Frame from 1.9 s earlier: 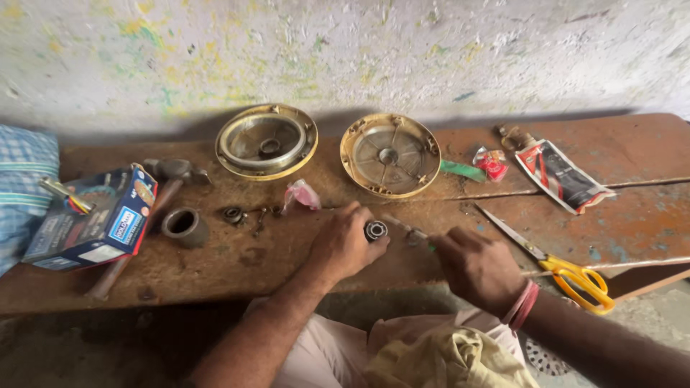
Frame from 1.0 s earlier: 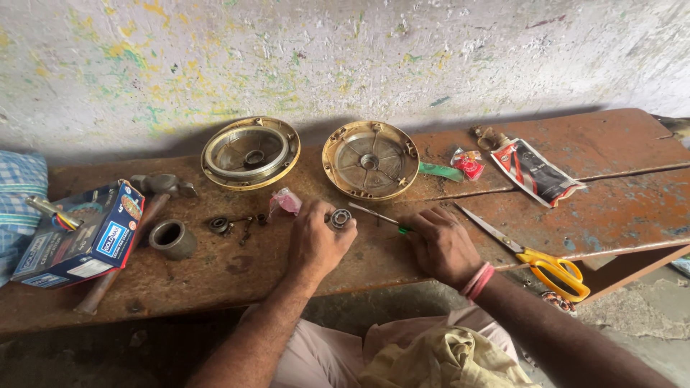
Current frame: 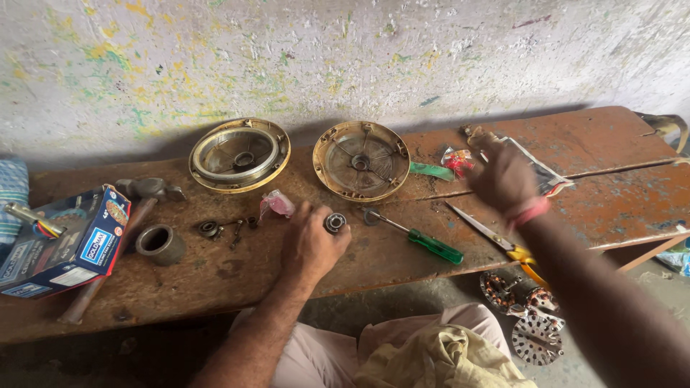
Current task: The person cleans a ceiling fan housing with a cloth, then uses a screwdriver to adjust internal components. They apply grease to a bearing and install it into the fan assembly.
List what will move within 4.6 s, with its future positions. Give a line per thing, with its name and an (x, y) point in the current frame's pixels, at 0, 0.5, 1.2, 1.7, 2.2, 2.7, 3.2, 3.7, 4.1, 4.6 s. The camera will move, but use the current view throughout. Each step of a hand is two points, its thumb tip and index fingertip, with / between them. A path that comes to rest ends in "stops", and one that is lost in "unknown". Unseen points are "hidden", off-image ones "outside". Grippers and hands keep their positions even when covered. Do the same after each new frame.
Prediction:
red and black grease pouch: (539, 172) (522, 173) (332, 130) (335, 99) (339, 107) (341, 123) (338, 132) (337, 140) (338, 145) (336, 150)
small beige pouch cap: hidden hidden (353, 76) (352, 62) (350, 75) (356, 92) (353, 98) (358, 109) (357, 115) (346, 119)
left hand: (345, 229)/(328, 219) (342, 215)/(322, 201) (336, 163)/(337, 148) (339, 139)/(343, 129) (345, 143)/(347, 134) (344, 149)/(342, 138) (346, 153)/(345, 143) (345, 152)/(350, 138) (348, 151)/(351, 135) (347, 150)/(346, 139)
right hand: (462, 166)/(476, 145) (522, 169)/(544, 159) (345, 153)/(342, 141) (353, 147)/(345, 135) (356, 152)/(351, 145) (354, 154)/(345, 141) (359, 154)/(351, 141) (356, 153)/(349, 142) (358, 157)/(355, 150) (360, 152)/(355, 130)

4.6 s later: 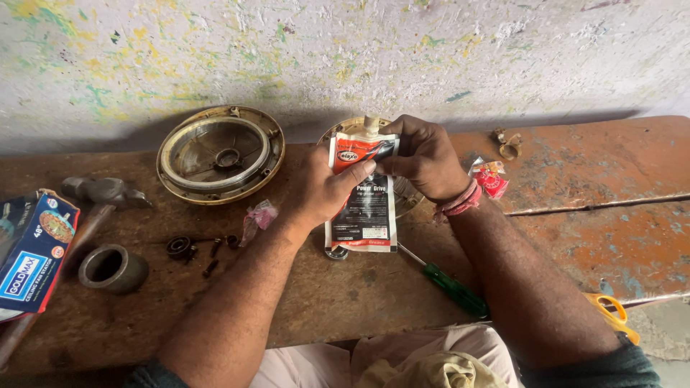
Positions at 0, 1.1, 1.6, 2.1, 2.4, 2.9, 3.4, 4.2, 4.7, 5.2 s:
red and black grease pouch: (362, 192) (362, 211) (361, 212) (357, 213) (355, 207) (348, 191) (349, 192) (348, 196) (350, 197) (354, 209)
small beige pouch cap: (371, 123) (390, 151) (389, 152) (389, 150) (399, 137) (396, 190) (397, 193) (400, 191) (399, 190) (387, 149)
left hand: (369, 166)/(369, 150) (382, 187)/(377, 169) (380, 186)/(375, 167) (377, 184)/(369, 169) (371, 178)/(366, 168) (357, 157)/(347, 150) (355, 156)/(353, 147) (355, 158)/(355, 151) (355, 159)/(358, 150) (363, 172)/(371, 165)
right hand: (383, 166)/(380, 138) (390, 143)/(387, 142) (391, 150)/(386, 143) (398, 153)/(395, 133) (412, 136)/(407, 110) (385, 182)/(370, 118) (390, 183)/(370, 122) (391, 183)/(369, 126) (390, 181)/(369, 126) (400, 150)/(399, 96)

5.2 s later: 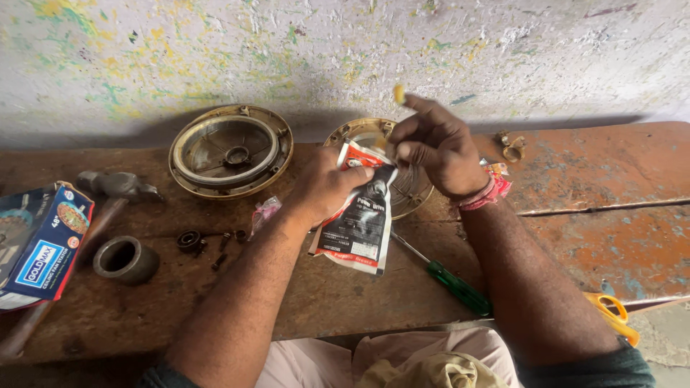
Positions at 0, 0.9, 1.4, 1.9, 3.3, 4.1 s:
steel ball bearing: (342, 250) (342, 250) (342, 250) (342, 250) (382, 139) (387, 132)
red and black grease pouch: (358, 208) (361, 221) (326, 203) (240, 269) (248, 261) (248, 261)
small beige pouch cap: (391, 150) (396, 161) (350, 131) (275, 203) (299, 208) (299, 208)
left hand: (368, 172)/(375, 166) (382, 190)/(385, 184) (334, 167)/(339, 166) (258, 235)/(257, 218) (388, 134)/(379, 132) (360, 117)/(387, 118)
right hand: (405, 151)/(404, 98) (398, 157)/(401, 100) (416, 138)/(414, 103) (417, 139)/(409, 112) (414, 154)/(406, 100) (383, 153)/(408, 81)

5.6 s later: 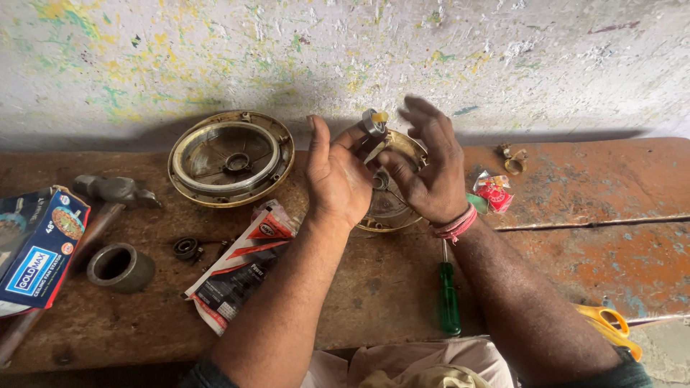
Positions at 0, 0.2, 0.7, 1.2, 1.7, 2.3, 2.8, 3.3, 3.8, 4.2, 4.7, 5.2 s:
steel ball bearing: (374, 122) (379, 121) (394, 125) (397, 126) (400, 128) (402, 127) (404, 134) (395, 131) (399, 131) (402, 123) (399, 125) (387, 125)
left hand: (307, 122)/(377, 123) (310, 122)/(384, 121) (325, 127)/(398, 130) (329, 131)/(394, 132) (334, 132)/(400, 131) (341, 135)/(407, 130) (344, 136)/(399, 137) (332, 130)/(389, 132) (339, 132)/(394, 133) (344, 136)/(400, 131) (341, 138)/(400, 129) (354, 130)/(380, 126)
right hand: (385, 157)/(400, 114) (375, 162)/(398, 96) (388, 140)/(394, 109) (383, 157)/(417, 108) (394, 142)/(405, 112) (398, 141)/(404, 116) (390, 154)/(451, 86) (393, 165)/(426, 92) (382, 151)/(402, 113) (396, 137)/(403, 110) (393, 143)/(407, 114) (392, 158)/(395, 109)

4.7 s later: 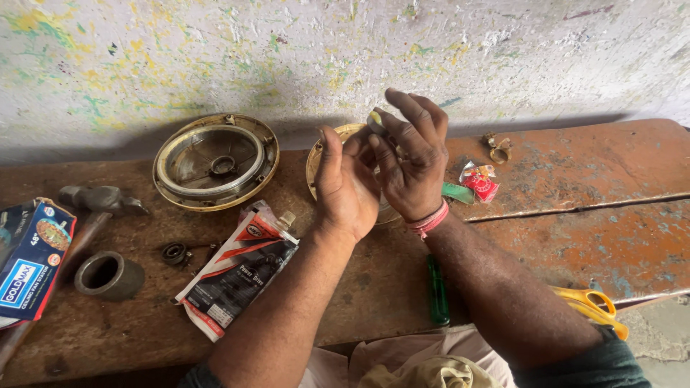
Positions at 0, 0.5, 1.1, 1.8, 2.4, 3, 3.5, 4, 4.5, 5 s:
steel ball bearing: (376, 121) (366, 121) (369, 118) (379, 119) (377, 122) (366, 128) (366, 125) (377, 122) (374, 125) (358, 128)
left hand: (319, 136)/(381, 125) (333, 128)/(362, 122) (307, 130)/(371, 122) (317, 133)/(376, 132) (312, 131)/(372, 128) (309, 118)/(352, 123) (307, 122)/(359, 126) (316, 126)/(378, 127) (323, 130)/(374, 126) (336, 124)/(349, 119)
right hand: (372, 138)/(384, 109) (374, 154)/(373, 105) (358, 148)/(379, 97) (366, 156)/(426, 93) (386, 160)/(400, 86) (401, 158)/(377, 145) (407, 149)/(372, 109) (370, 135)/(378, 97) (376, 152)/(405, 103) (370, 161)/(365, 113)

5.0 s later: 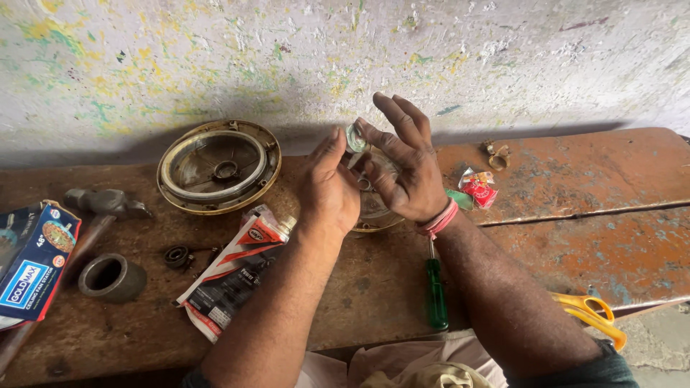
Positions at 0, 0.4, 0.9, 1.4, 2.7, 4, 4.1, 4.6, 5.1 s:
steel ball bearing: (355, 137) (353, 136) (363, 137) (358, 130) (387, 127) (367, 133) (367, 133) (366, 135) (355, 123)
left hand: (333, 133)/(346, 128) (344, 138)/(347, 126) (342, 140)/(353, 137) (307, 132)/(353, 134) (313, 142)/(386, 137) (313, 138)/(364, 129) (314, 137)/(367, 131) (304, 136)/(362, 131) (311, 139)/(353, 125)
right hand: (367, 168)/(362, 123) (366, 182)/(362, 143) (367, 163)/(409, 91) (373, 182)/(376, 104) (380, 140)/(390, 104) (356, 167)/(374, 116) (355, 167)/(372, 117) (379, 162)/(379, 120) (365, 171)/(363, 130)

